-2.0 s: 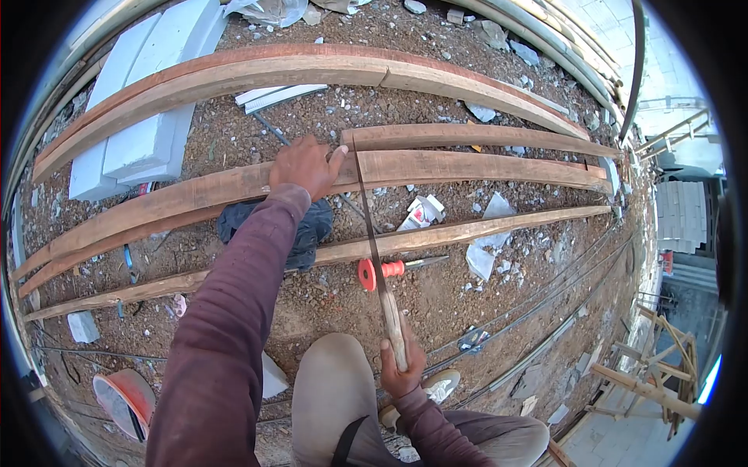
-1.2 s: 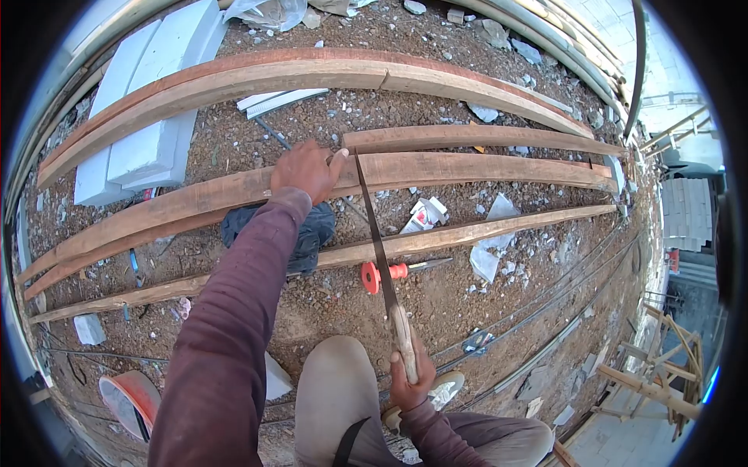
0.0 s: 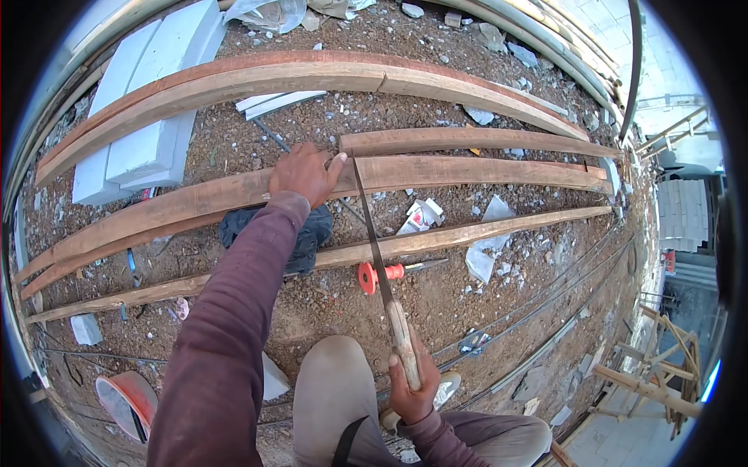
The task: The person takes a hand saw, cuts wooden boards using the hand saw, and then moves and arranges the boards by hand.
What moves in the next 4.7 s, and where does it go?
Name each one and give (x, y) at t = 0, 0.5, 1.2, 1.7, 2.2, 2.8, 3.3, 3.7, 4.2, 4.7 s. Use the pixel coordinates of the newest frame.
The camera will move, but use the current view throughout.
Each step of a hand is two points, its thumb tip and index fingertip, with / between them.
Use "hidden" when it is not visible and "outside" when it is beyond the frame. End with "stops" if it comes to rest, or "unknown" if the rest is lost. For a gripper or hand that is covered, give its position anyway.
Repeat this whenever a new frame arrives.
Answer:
hand saw: (381, 274) (375, 259) (386, 262) (381, 279) (375, 258) (371, 216) (402, 258) (390, 260) (391, 271) (389, 258)
left hand: (342, 156)/(323, 160) (341, 158)/(322, 163) (340, 154)/(319, 161) (342, 158)/(323, 162) (343, 157)/(322, 163) (343, 157)/(323, 161) (354, 159)/(338, 157) stops
right hand: (388, 344)/(407, 313) (383, 336)/(403, 306) (381, 337)/(399, 302) (389, 350)/(403, 321) (383, 331)/(400, 304) (379, 285)/(392, 258) (422, 338)/(428, 310) (410, 339)/(417, 313) (407, 345)/(417, 319) (399, 330)/(410, 303)

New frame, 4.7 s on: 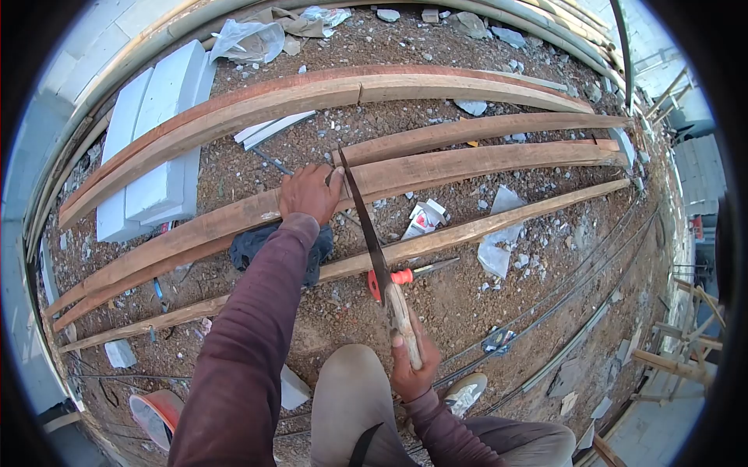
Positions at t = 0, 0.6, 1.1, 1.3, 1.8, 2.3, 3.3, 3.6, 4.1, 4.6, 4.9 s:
hand saw: (379, 263) (376, 264) (368, 248) (366, 233) (374, 264) (378, 267) (362, 214) (369, 238) (362, 216) (371, 245) (361, 212)
right hand: (395, 333)/(405, 305) (392, 334)/(405, 308) (384, 322)/(396, 297) (382, 304)/(393, 279) (388, 334)/(400, 309) (395, 337)/(404, 311) (382, 289)/(393, 264) (389, 316)/(401, 289) (384, 292)/(396, 265) (388, 318)/(400, 290) (381, 287)/(393, 261)

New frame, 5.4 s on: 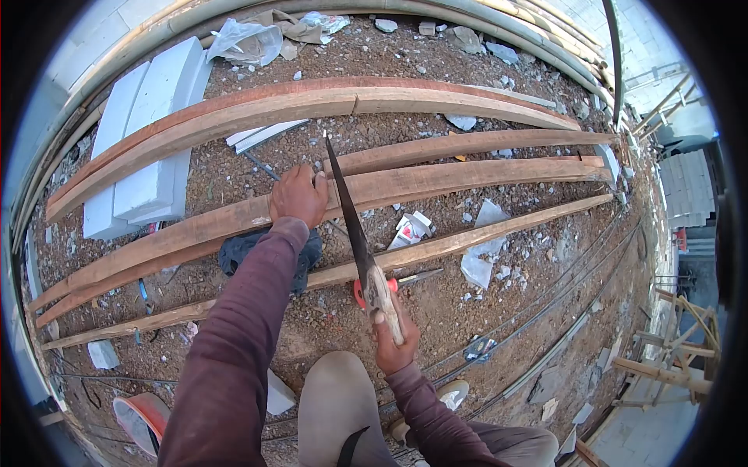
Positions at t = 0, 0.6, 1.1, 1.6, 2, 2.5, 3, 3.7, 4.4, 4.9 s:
hand saw: (360, 245) (365, 270) (355, 235) (351, 222) (350, 225) (358, 251) (359, 226) (356, 266) (357, 279) (361, 282)
right hand: (378, 314)/(385, 289) (378, 342)/(389, 317) (369, 309)/(381, 286) (367, 292)/(377, 267) (365, 297)/(375, 274) (371, 317)/(378, 295) (377, 293)/(384, 269) (366, 333)/(383, 306) (365, 342)/(378, 314) (372, 343)/(382, 320)

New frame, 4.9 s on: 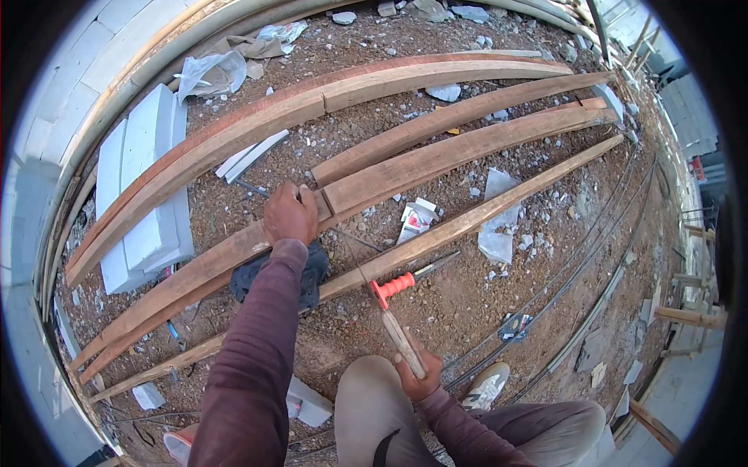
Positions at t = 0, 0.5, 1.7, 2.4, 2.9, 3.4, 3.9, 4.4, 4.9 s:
hand saw: (369, 286) (359, 257) (340, 233) (635, 316) (693, 353) (650, 372) (619, 380) (627, 391) (632, 391)
notched wooden board: (302, 214) (299, 213) (299, 213) (293, 220) (348, 303) (366, 327) (359, 326) (347, 322) (318, 335)
left hand: (303, 186)/(295, 197) (306, 186)/(297, 196) (306, 189)/(297, 198) (327, 250)/(314, 210) (384, 360)/(371, 322) (400, 375)/(398, 344) (385, 362)/(382, 337) (364, 382)/(340, 361) (303, 393)/(262, 382)
right hand: (391, 346)/(398, 320) (382, 318)/(390, 290) (362, 306)/(372, 276) (617, 388)/(635, 366) (656, 426)/(669, 402) (628, 439)/(640, 413) (614, 440)/(626, 413) (618, 454)/(630, 426) (620, 428)/(629, 416)

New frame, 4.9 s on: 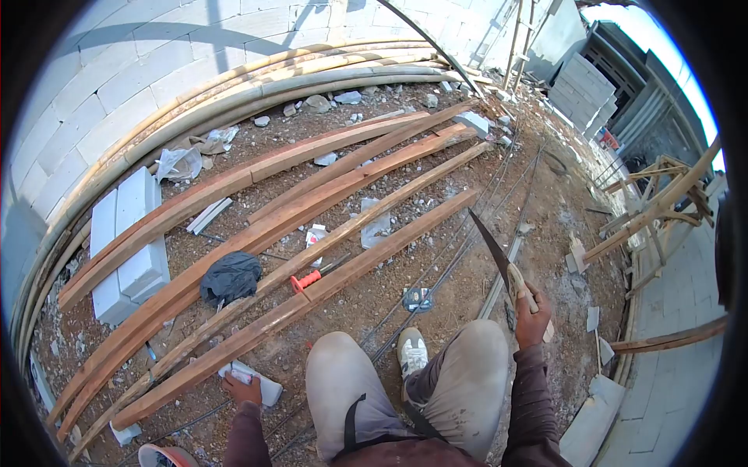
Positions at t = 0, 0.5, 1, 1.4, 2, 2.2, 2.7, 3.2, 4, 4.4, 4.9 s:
long brown wooden board: (259, 231) (259, 231) (259, 231) (259, 231) (259, 231) (259, 231) (215, 265) (212, 250) (204, 253) stops
long reddish wooden board: (263, 242) (263, 242) (263, 242) (263, 242) (263, 242) (263, 242) (263, 242) (263, 242) (234, 260) (234, 260) (244, 271)
right hand: (522, 293)/(526, 283) (429, 287)/(433, 275) (380, 265)/(379, 253) (265, 244)/(248, 221) (262, 238)/(253, 227) (272, 247)/(255, 227) (270, 233)/(256, 217) (256, 212)/(259, 200) (277, 241)/(267, 226) (278, 242)/(266, 227) (287, 249)/(273, 234)

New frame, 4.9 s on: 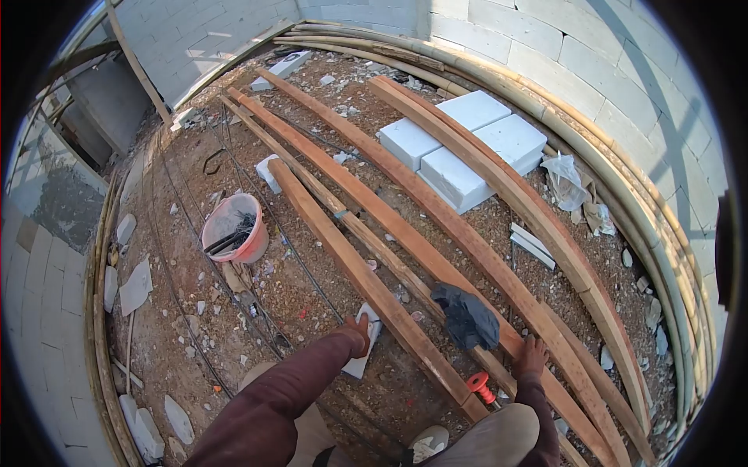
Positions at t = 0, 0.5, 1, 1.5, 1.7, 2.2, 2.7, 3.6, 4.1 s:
long reddish wooden board: (485, 313) (475, 318) (579, 391) (602, 364) (442, 332) (459, 299) (432, 294) (421, 315) (432, 323)
small white block fragment: hidden hidden hidden hidden hidden hidden hidden (326, 317) (328, 340)
left hand: (359, 340)/(361, 315) (358, 341)/(360, 317) (349, 344)/(354, 300) (362, 352)/(359, 311) (361, 345)/(362, 319) (364, 349)/(360, 314) (364, 334)/(361, 315) (337, 329)/(316, 310) (332, 350)/(315, 330)
right hand: (515, 358)/(530, 340) (508, 370)/(531, 353) (508, 375)/(530, 365) (528, 391)/(534, 390) (531, 415)/(541, 410) (533, 408)/(546, 395) (521, 423)/(528, 417) (509, 433)/(518, 424) (492, 437)/(505, 428)

